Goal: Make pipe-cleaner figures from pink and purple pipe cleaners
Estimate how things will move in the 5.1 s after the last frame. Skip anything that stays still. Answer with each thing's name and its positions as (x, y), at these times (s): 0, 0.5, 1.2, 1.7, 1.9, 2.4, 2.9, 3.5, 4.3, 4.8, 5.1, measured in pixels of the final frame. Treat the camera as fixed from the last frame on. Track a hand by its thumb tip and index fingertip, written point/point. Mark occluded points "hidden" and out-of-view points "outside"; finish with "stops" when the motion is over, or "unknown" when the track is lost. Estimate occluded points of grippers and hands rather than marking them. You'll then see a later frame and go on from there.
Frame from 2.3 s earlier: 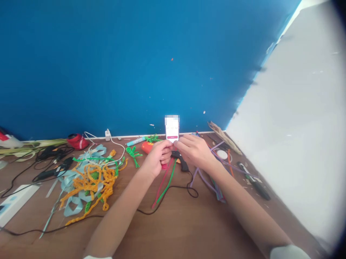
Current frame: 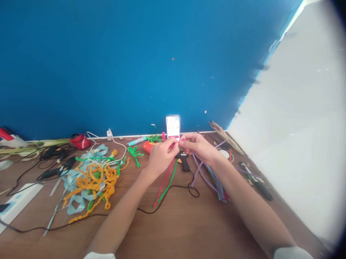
pink pipe-cleaner figure: (165, 138) (168, 138) (165, 137) (164, 136) (166, 138) (169, 146) (168, 139) (171, 168) (165, 169) (159, 136) (159, 136)
right hand: (178, 143)/(182, 146) (179, 138)/(179, 146) (176, 144)/(179, 146) (178, 149)/(179, 149) (180, 149)/(184, 152) (178, 141)/(177, 143) (180, 142)/(179, 142) (181, 144)/(175, 145) (180, 144)/(177, 147) (178, 141)/(180, 146) (177, 145)/(175, 147)

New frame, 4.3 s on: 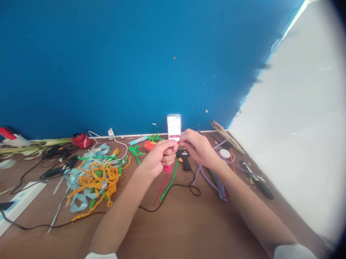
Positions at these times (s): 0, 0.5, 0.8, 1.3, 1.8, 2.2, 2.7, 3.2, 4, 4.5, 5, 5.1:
pink pipe-cleaner figure: (167, 168) (161, 135) (161, 135) (159, 165) (171, 142) (166, 140) (161, 132) (167, 137) (174, 134) (166, 134) (157, 129) (157, 129)
left hand: (179, 142)/(174, 151) (178, 141)/(180, 143) (177, 142)/(176, 148) (179, 152)/(176, 156) (174, 145)/(174, 136) (176, 144)/(173, 139) (169, 133)/(168, 138) (177, 140)/(174, 144) (183, 144)/(179, 139) (175, 136)/(173, 136) (165, 129)/(165, 134) (167, 130)/(166, 135)
right hand: (182, 143)/(179, 146) (180, 140)/(182, 145) (179, 144)/(177, 145) (180, 150)/(178, 153) (188, 137)/(187, 142) (192, 131)/(193, 138) (182, 138)/(185, 146) (181, 139)/(180, 143) (181, 139)/(180, 143) (176, 145)/(176, 149) (169, 177)/(164, 178) (167, 177)/(163, 179)

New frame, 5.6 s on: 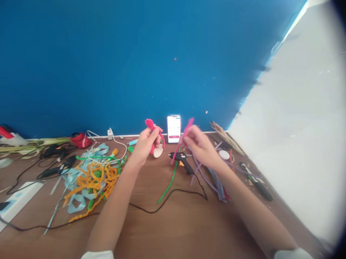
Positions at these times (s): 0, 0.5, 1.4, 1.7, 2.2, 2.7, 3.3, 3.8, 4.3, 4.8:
pink pipe-cleaner figure: (152, 127) (157, 132) (178, 141) (172, 135) (169, 134) (170, 135) (167, 133) (174, 142) (187, 180) (182, 145)
pink pipe cleaner: (183, 140) (202, 124) (186, 137) (187, 134) (182, 137) (178, 141) (179, 139) (176, 147) (193, 174) (193, 147)
black hot glue gun: (182, 160) (180, 168) stops
left hand: (160, 127)/(161, 132) (165, 132)/(165, 133) (186, 153)/(190, 146) (175, 135)/(190, 149) (173, 132)/(182, 149) (171, 134)/(179, 149) (170, 131)/(171, 147) (174, 144)/(165, 152) (187, 183)/(172, 186) (185, 149)/(181, 158)
right hand: (184, 137)/(184, 139) (202, 124)/(200, 124) (201, 125)/(203, 124) (198, 127)/(199, 127) (195, 128)/(196, 127) (189, 129)/(189, 132) (181, 139)/(180, 140) (182, 136)/(176, 131) (182, 143)/(169, 155) (195, 125)/(191, 139)

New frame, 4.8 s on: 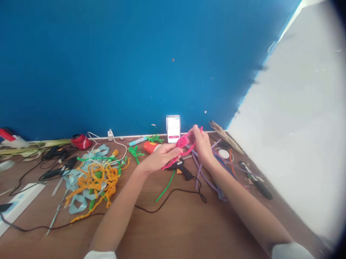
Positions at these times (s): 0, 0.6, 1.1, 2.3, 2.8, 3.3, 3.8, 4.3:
pink pipe-cleaner figure: (181, 145) (153, 125) (159, 129) (164, 127) (163, 126) (164, 126) (158, 126) (166, 129)
pink pipe cleaner: (190, 146) (169, 131) (175, 134) (178, 132) (179, 130) (179, 130) (175, 132) (179, 133)
left hand: (184, 149)/(180, 158) (157, 127)/(158, 136) (169, 134)/(169, 129) (167, 133)/(168, 128) (165, 132)/(167, 128) (164, 133)/(167, 128) (160, 130)/(161, 133) (165, 133)/(166, 137)
right hand: (194, 125)/(190, 139) (183, 134)/(181, 139) (186, 135)/(191, 148) (190, 133)/(188, 138) (192, 129)/(190, 132) (196, 130)/(190, 131) (192, 132)/(186, 134) (187, 137)/(185, 129)

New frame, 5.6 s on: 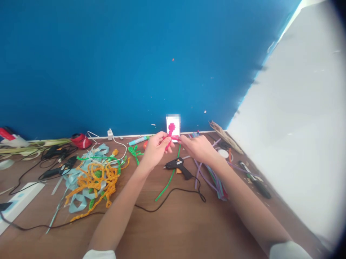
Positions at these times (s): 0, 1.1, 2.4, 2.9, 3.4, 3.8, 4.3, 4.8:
pink pipe cleaner: (176, 138) (171, 135) (165, 137) (168, 135) (171, 137) stops
right hand: (180, 143)/(181, 144) (176, 141)/(175, 135) (180, 141)/(172, 139) stops

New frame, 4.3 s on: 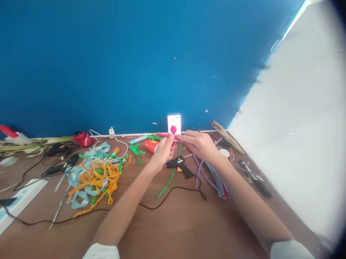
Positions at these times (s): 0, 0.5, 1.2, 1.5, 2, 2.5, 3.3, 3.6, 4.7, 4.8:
pink pipe-cleaner figure: (174, 132) (173, 130) (166, 129) (165, 130) (164, 131) (169, 130) (170, 133) stops
left hand: (176, 132)/(173, 145) (178, 131)/(171, 146) (171, 129)/(170, 140) (169, 128)/(170, 140) (170, 129)/(173, 141) (173, 135)/(175, 141) (175, 143)/(175, 143) (175, 139)/(173, 144) (171, 133)/(174, 141) (172, 135)/(175, 142)
right hand: (182, 140)/(175, 139) (183, 138)/(176, 138) (184, 135)/(182, 122) (183, 137)/(179, 129) (183, 135)/(180, 137) (186, 133)/(185, 135) (183, 136)/(182, 138) (184, 136)/(182, 138) (192, 133)/(183, 129) (189, 136)/(180, 133)

